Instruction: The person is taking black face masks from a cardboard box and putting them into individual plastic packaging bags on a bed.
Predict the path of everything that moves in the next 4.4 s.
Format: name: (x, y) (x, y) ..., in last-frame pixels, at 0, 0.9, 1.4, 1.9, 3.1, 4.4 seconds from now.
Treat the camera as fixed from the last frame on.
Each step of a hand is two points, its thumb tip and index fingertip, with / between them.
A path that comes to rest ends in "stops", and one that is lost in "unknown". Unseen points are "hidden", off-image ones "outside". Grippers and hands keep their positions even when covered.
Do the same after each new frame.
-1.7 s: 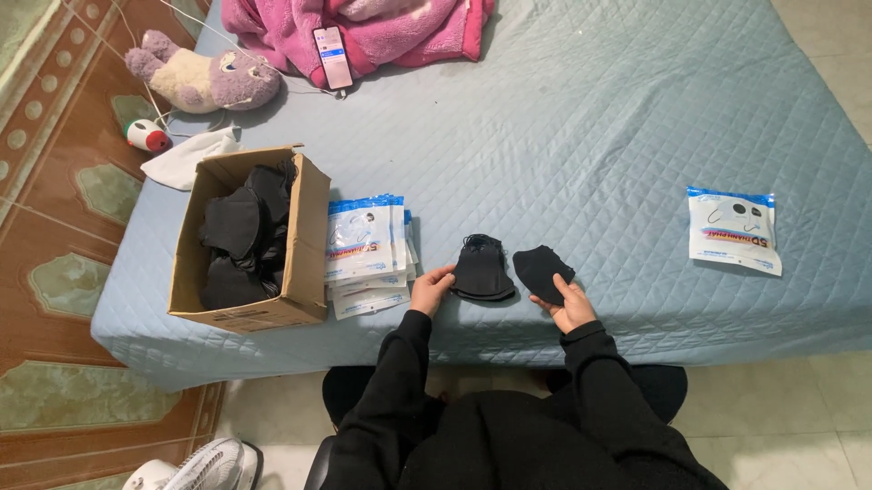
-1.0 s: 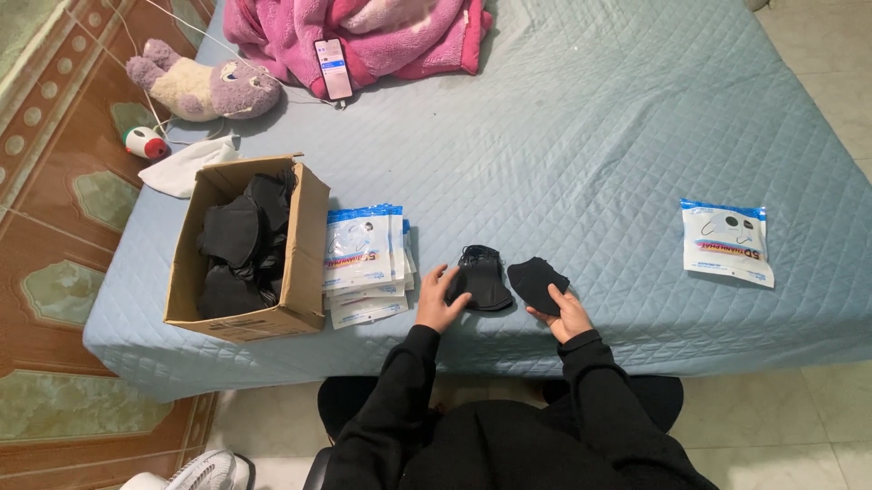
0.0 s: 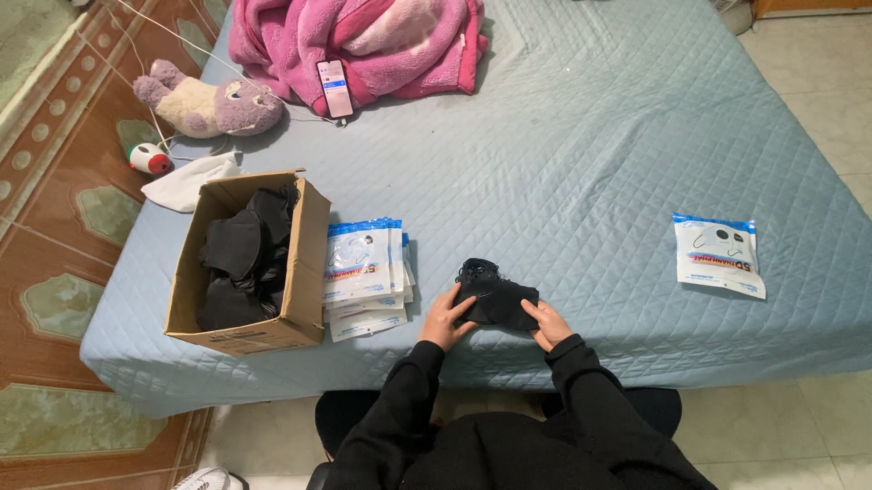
small bunch of black face masks: (511, 305) (528, 296) (525, 300) (526, 298) (529, 295) (516, 305)
left hand: (477, 322)/(477, 296) (475, 295)/(472, 275) (502, 303)/(496, 286) (480, 292)/(479, 287) (459, 302)/(450, 280) (477, 318)/(471, 290)
right hand: (524, 299)/(512, 294) (541, 293)/(532, 291) (533, 300)/(529, 295) (535, 293)/(528, 293) (547, 290)/(536, 288) (530, 295)/(519, 297)

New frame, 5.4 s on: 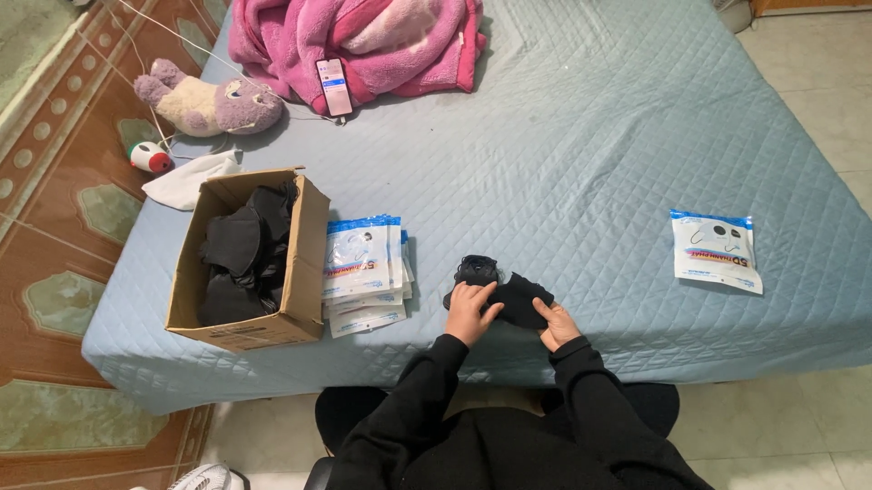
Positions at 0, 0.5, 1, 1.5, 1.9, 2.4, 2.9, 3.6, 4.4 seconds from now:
left hand: (504, 305)/(496, 282) (496, 304)/(496, 288) (462, 271)/(464, 264) (458, 299)/(458, 286) (463, 297)/(454, 281) (484, 321)/(473, 287) (484, 321)/(474, 287) (478, 299)/(473, 282) (494, 308)/(494, 300)
right hand: (535, 297)/(530, 292) (533, 294)/(530, 295) (549, 290)/(543, 291) (553, 290)/(543, 290) (544, 293)/(535, 297) (537, 298)/(531, 306) (542, 294)/(534, 303) (543, 295)/(531, 298) (533, 296)/(531, 304)

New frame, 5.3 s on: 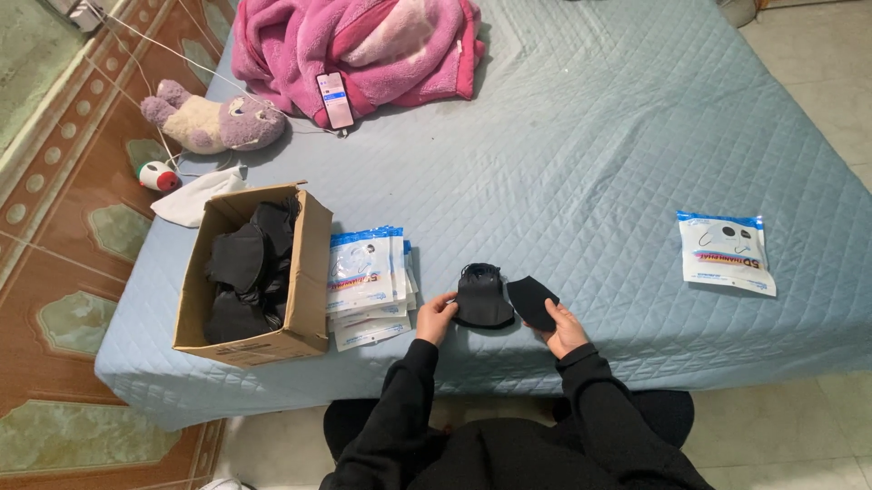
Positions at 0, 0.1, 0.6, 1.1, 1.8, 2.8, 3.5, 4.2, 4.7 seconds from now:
stack of black face masks: (482, 298) (482, 298) (482, 298) (482, 298) (482, 295) (473, 304) (458, 351) hidden hidden
left hand: (457, 305)/(457, 293) (458, 306)/(458, 295) (451, 307)/(449, 293) (486, 305)/(480, 296) (457, 301)/(455, 288) (480, 310)/(462, 302) (479, 347)/(462, 291) (445, 328)/(440, 318) (454, 329)/(447, 318)
right hand: (547, 297)/(538, 294) (546, 297)/(537, 295) (540, 300)/(535, 295) (529, 307)/(529, 297) (516, 296)/(518, 290) (480, 309)/(476, 296) (466, 336)/(468, 332) (395, 312)/(382, 285) (391, 307)/(381, 281)

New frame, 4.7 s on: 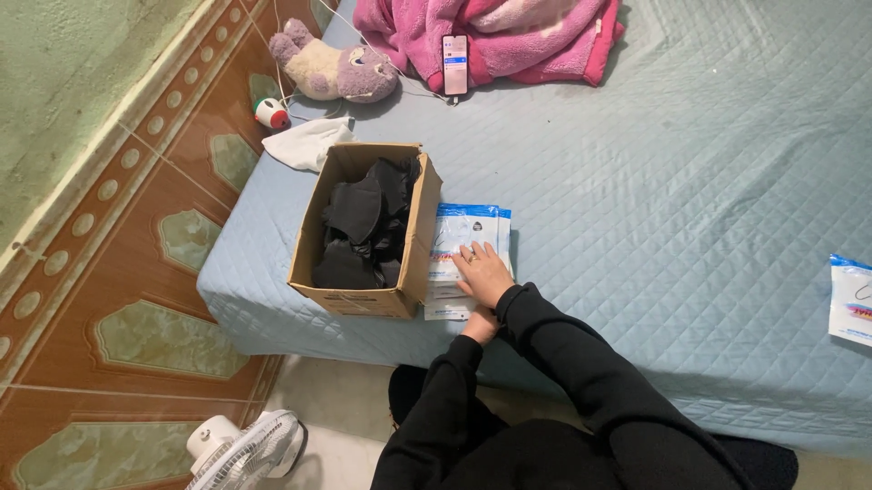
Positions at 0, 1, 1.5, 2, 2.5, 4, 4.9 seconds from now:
stack of black face masks: hidden (509, 317) (527, 343) (531, 350) (531, 354) (544, 352) hidden
white and blue plastic mask bag: (465, 241) (621, 249) (587, 317) (626, 340) (627, 334) (591, 331) (575, 347)
left hand: (517, 318)/(510, 305) (515, 317)/(503, 304) (528, 338)/(523, 325) (534, 345)/(531, 307) (540, 352)/(542, 310) (545, 352)/(548, 344) (528, 336)/(538, 324)
right hand: (457, 282)/(453, 255) (624, 271)/(623, 268) (554, 326)/(555, 327) (562, 323)/(563, 330) (552, 328)/(558, 334) (555, 331)/(559, 334) (534, 359)/(536, 359)

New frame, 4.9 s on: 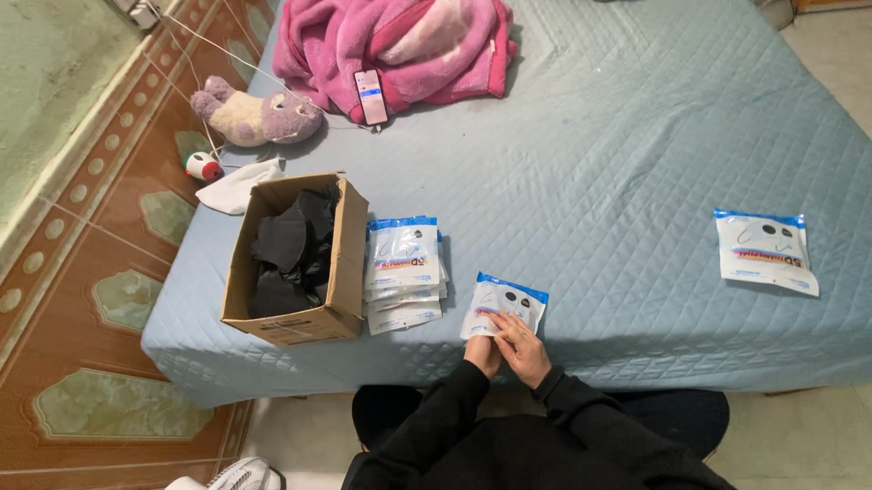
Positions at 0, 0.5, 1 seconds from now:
white and blue plastic mask bag: (505, 308) (519, 292) (529, 278)
left hand: (490, 320)/(498, 308) (515, 325)/(520, 313) (477, 311)/(481, 299)
right hand: (491, 336)/(494, 336) (513, 327)/(511, 326) (513, 296)/(520, 266)

